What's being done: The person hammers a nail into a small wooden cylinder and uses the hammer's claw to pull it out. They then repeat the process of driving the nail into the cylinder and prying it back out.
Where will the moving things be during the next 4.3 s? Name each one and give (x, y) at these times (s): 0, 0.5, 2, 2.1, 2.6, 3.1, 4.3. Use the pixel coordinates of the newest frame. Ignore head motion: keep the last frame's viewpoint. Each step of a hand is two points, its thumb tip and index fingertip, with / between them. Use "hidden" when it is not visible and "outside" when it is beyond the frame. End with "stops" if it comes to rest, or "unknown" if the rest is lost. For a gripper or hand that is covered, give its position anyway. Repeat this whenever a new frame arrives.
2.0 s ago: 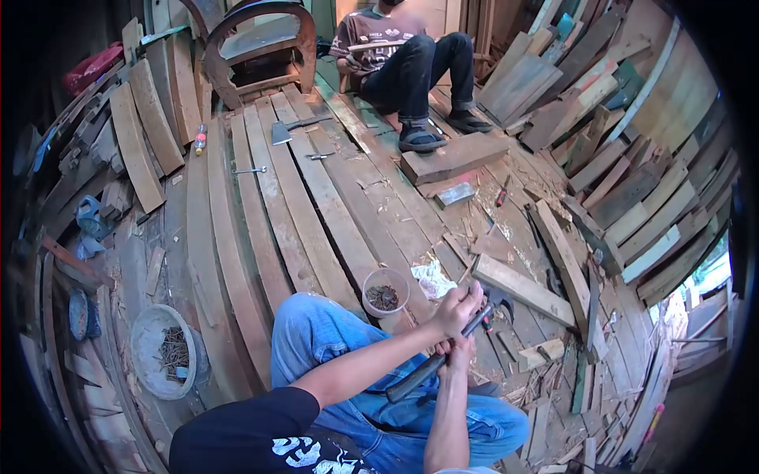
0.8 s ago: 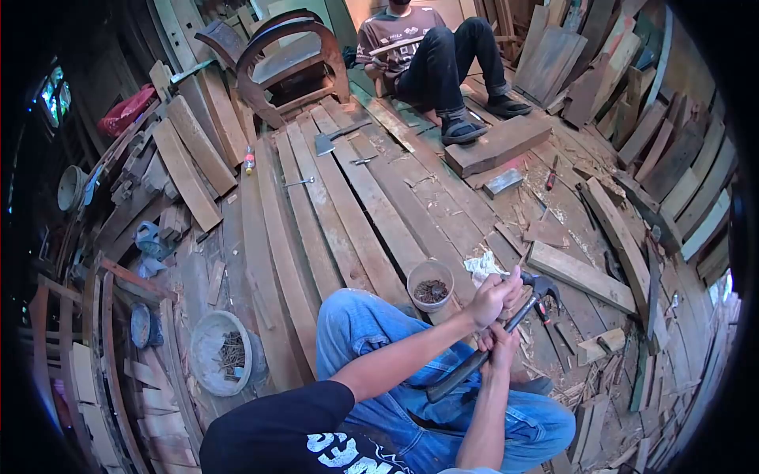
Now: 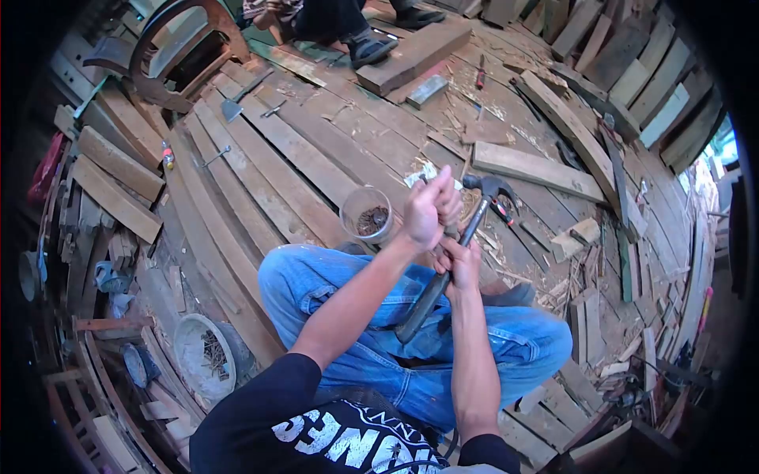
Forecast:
left hand: (439, 165)/(431, 203) (450, 173)/(445, 215) (460, 185)/(429, 198) (461, 184)/(429, 197) (458, 181)/(427, 194) (457, 183)/(427, 194) (458, 187)/(430, 199)

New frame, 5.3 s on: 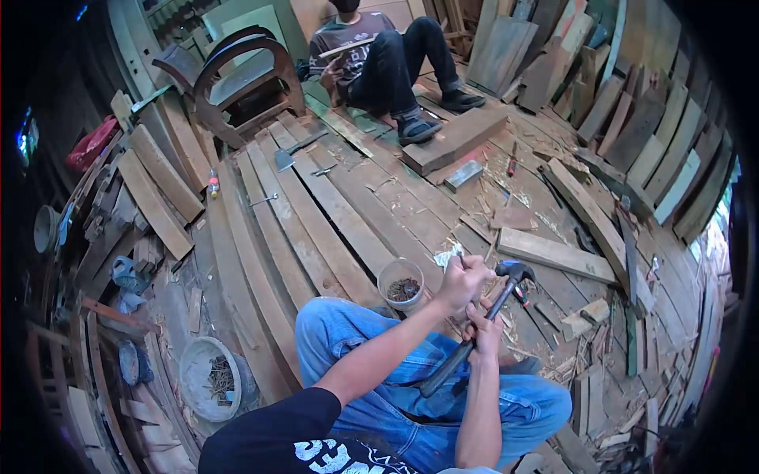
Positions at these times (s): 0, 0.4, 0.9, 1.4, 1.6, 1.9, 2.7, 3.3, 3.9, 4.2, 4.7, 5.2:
claw hammer with black handle: (482, 325) (488, 331) (552, 323) (537, 318) (535, 317) (531, 318) (548, 326) (545, 321) (550, 314) (563, 308) (550, 323) (560, 316)
long metal nail: hidden (465, 262) (489, 266) (495, 270) (499, 273) (500, 275) (499, 276) (499, 282) (501, 278) (500, 279) (504, 285) (505, 283)
left hand: (490, 271)/(467, 279) (493, 270)/(468, 281) (506, 277)/(484, 284) (508, 283)/(491, 291) (510, 283)/(492, 291) (510, 287)/(493, 291) (512, 287)/(501, 294) (515, 289)/(492, 296) (513, 289)/(490, 296) (514, 290)/(490, 297) (517, 296)/(494, 301) (518, 294)/(495, 302)
right hand: (469, 306)/(479, 299) (476, 307)/(482, 305) (550, 328)/(531, 338) (534, 318)/(518, 342) (533, 319)/(517, 345) (528, 322)/(514, 347) (547, 316)/(538, 346) (548, 309)/(552, 348) (552, 305)/(551, 343) (559, 301)/(556, 339) (548, 317)/(550, 349) (553, 315)/(552, 351)

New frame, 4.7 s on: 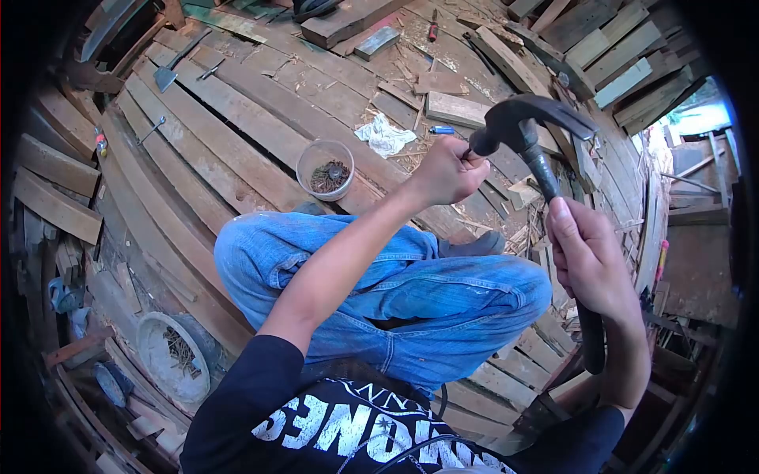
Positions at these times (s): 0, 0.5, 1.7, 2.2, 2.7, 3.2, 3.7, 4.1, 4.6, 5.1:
claw hammer with black handle: (559, 207) (572, 200) (560, 216) (572, 205) (554, 213) (590, 193) (559, 213) (550, 223) (574, 207) (564, 213)
right hand: (559, 201)/(561, 241) (567, 199)/(563, 243) (560, 207)/(556, 245) (567, 208)/(562, 247) (554, 203)/(555, 243) (575, 203)/(564, 244) (559, 206)/(554, 242) (552, 207)/(550, 245) (561, 214)/(554, 249) (560, 212)/(557, 254)

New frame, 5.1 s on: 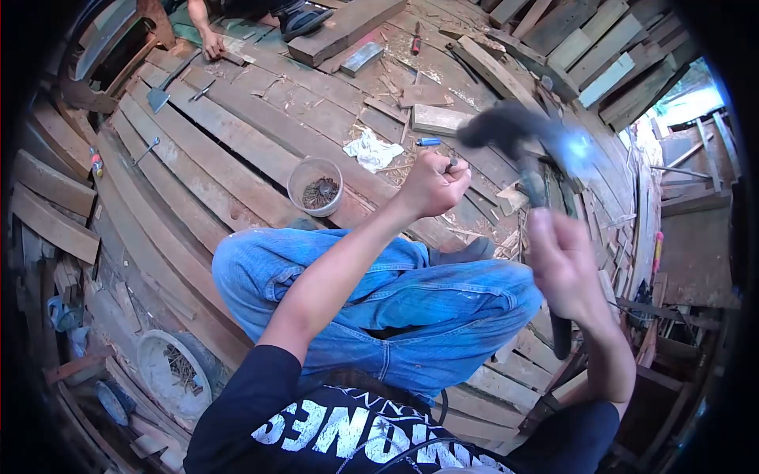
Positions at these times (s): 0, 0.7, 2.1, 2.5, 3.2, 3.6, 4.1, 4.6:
claw hammer with black handle: (540, 211) (544, 210) (524, 222) (529, 222) (550, 207) (562, 200) (532, 226) (582, 200)
left hand: (469, 172)/(441, 186) (468, 175)/(447, 188) (473, 213)/(457, 158) (484, 181)/(471, 175) (470, 171)/(444, 190) stops
right hand: (535, 210)/(537, 251) (542, 210)/(538, 254) (520, 216)/(524, 250) (527, 212)/(525, 249) (543, 212)/(541, 251) (559, 208)/(549, 246) (527, 222)/(528, 254) (557, 216)/(547, 252)

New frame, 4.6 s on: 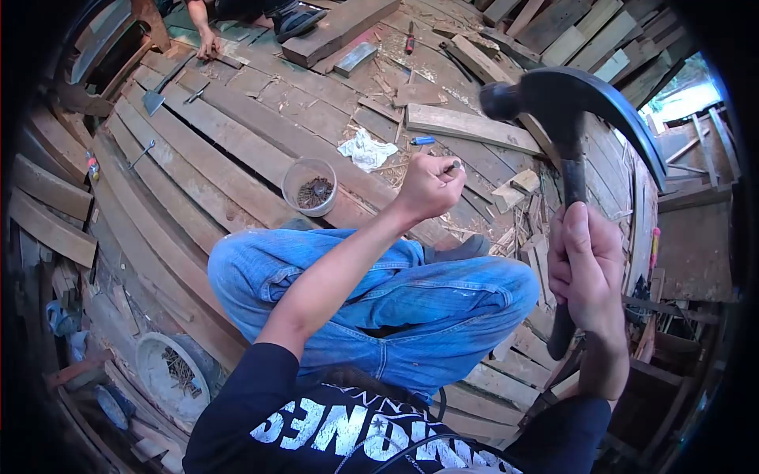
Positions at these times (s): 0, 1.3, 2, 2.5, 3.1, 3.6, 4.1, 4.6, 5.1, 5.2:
claw hammer with black handle: (575, 196) (531, 220) (535, 213) (557, 200) (557, 204) (538, 213) (513, 237) (526, 222) (477, 226) (476, 232)
small wooden cylinder: hidden hidden hidden hidden hidden hidden hidden (439, 186) (422, 183) (423, 183)
long metal nail: (452, 166) (451, 168) (448, 167) (450, 166) (451, 168) (449, 166) (450, 172) (451, 178) (432, 175) (430, 176)
left hand: (460, 169)/(438, 184) (459, 168)/(438, 187) (459, 165)/(433, 180) (459, 169)/(434, 185) (457, 168)/(435, 184) (458, 169)/(433, 183) (457, 171)/(444, 185) (464, 186)/(449, 180) (452, 183)/(431, 191) (452, 182)/(430, 192)
right hand: (549, 212)/(541, 248) (529, 224)/(527, 264) (537, 212)/(534, 254) (547, 207)/(543, 253) (541, 221)/(537, 258) (538, 213)/(536, 256) (505, 230)/(512, 262) (509, 212)/(511, 235) (474, 185)/(472, 203) (476, 187)/(474, 204)

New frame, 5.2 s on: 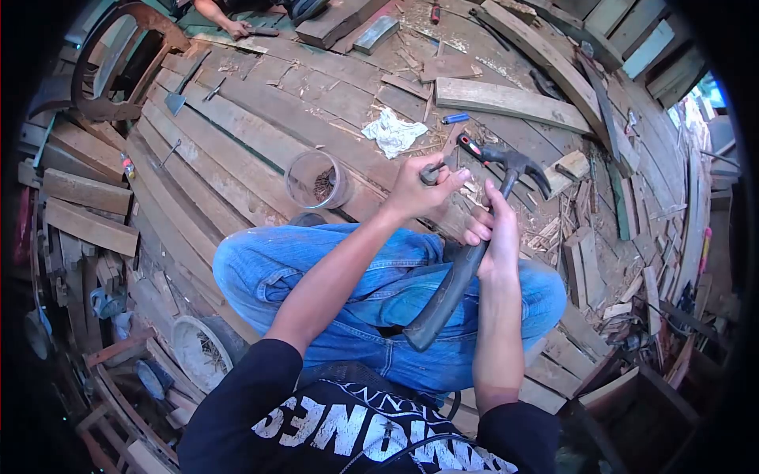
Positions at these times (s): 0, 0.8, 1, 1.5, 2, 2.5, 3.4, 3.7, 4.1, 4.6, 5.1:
claw hammer with black handle: (483, 243) (471, 246) (471, 245) (461, 230) (435, 216) (371, 159) (352, 166) stops
small wooden cylinder: (429, 175) (423, 175) (424, 176) (379, 142) (297, 139) (332, 139) (240, 158) (340, 153) (387, 206) (418, 200) (430, 196)
long metal nail: (438, 167) (416, 168) (419, 171) (388, 130) (302, 125) (365, 111) (238, 147) (403, 127) (402, 227) (457, 207) (457, 198)
left hand: (465, 174)/(438, 186) (460, 180)/(435, 189) (460, 180)/(435, 190) (423, 132)/(394, 158) (334, 115)/(320, 150) (364, 125)/(341, 151) (262, 122)/(258, 165) (363, 152)/(353, 159) (405, 208)/(378, 212) (442, 200)/(421, 201) (446, 203)/(438, 204)
right hand: (493, 181)/(491, 202) (478, 191)/(473, 199) (478, 191)/(475, 199) (456, 180)/(458, 193) (404, 162)/(418, 157) (379, 158)/(385, 149) (422, 74)/(427, 75) (128, 309)/(204, 70) (621, 252)/(481, 334) (608, 187)/(549, 253) (570, 163)/(524, 225)

